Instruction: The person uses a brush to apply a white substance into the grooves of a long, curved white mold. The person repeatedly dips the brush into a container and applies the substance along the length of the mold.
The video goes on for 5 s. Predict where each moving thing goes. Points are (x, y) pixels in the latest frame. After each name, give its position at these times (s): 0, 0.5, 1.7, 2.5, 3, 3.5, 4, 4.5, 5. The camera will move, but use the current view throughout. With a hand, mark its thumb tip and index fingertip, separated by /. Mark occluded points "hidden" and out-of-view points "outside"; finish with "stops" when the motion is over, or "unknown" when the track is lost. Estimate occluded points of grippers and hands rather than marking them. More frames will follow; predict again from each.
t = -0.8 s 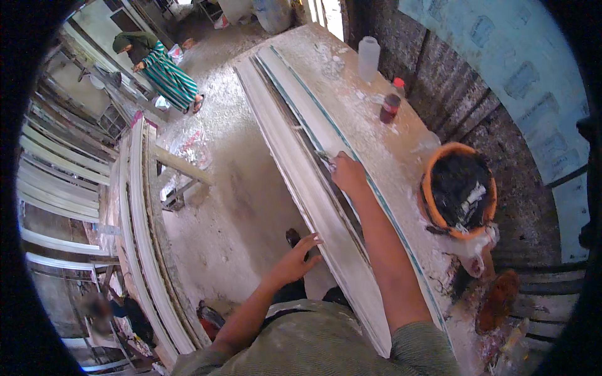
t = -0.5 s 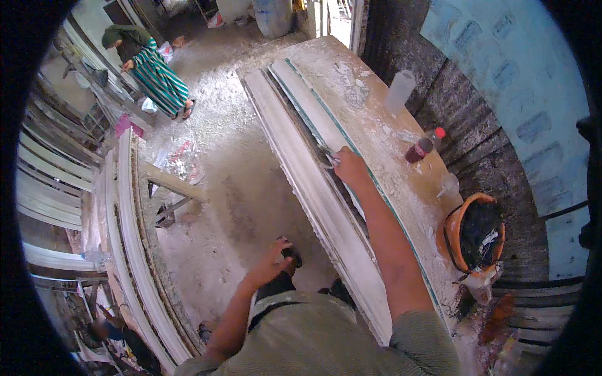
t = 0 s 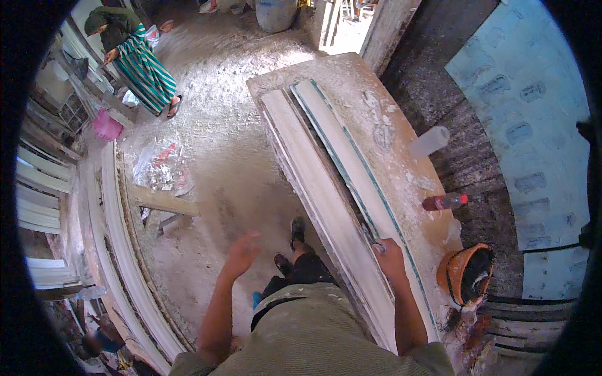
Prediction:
small plaster-stained hand tool with dark head: (373, 242) (305, 147) (282, 139) (321, 209) (331, 227) (355, 269) (391, 340) (410, 373) outside
left hand: (259, 249)/(258, 236) (279, 174)/(283, 172) (272, 131)/(279, 134) (309, 197)/(315, 196) (321, 221)/(326, 218) (347, 267)/(352, 261) (386, 339)/(386, 333) (407, 373)/(407, 368) outside
right hand: (372, 247)/(374, 240) (309, 173)/(312, 156) (286, 213)/(291, 220) (309, 235)/(315, 227) (324, 269)/(330, 260) (348, 305)/(354, 297) (369, 347)/(373, 339) outside/(391, 374) outside

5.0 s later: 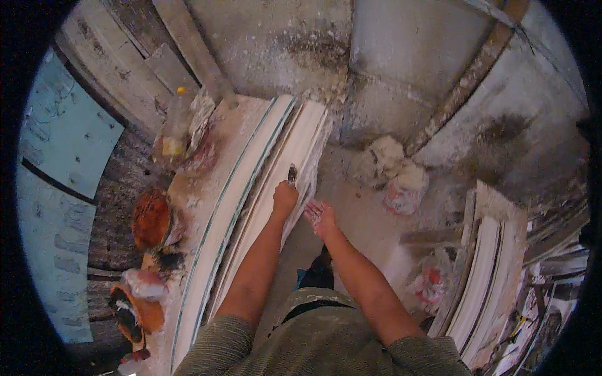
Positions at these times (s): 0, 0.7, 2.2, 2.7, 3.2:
small plaster-stained hand tool with dark head: (293, 175) (319, 125) (304, 155) (299, 175) (255, 284)
left hand: (293, 184)/(289, 186) (323, 135)/(320, 135) (315, 261)/(313, 258) (291, 252)/(288, 250) (289, 276)/(289, 272)
right hand: (323, 199)/(310, 199) (386, 145)/(376, 153) (308, 147)/(307, 150) (302, 163)/(295, 173) (257, 265)/(253, 268)

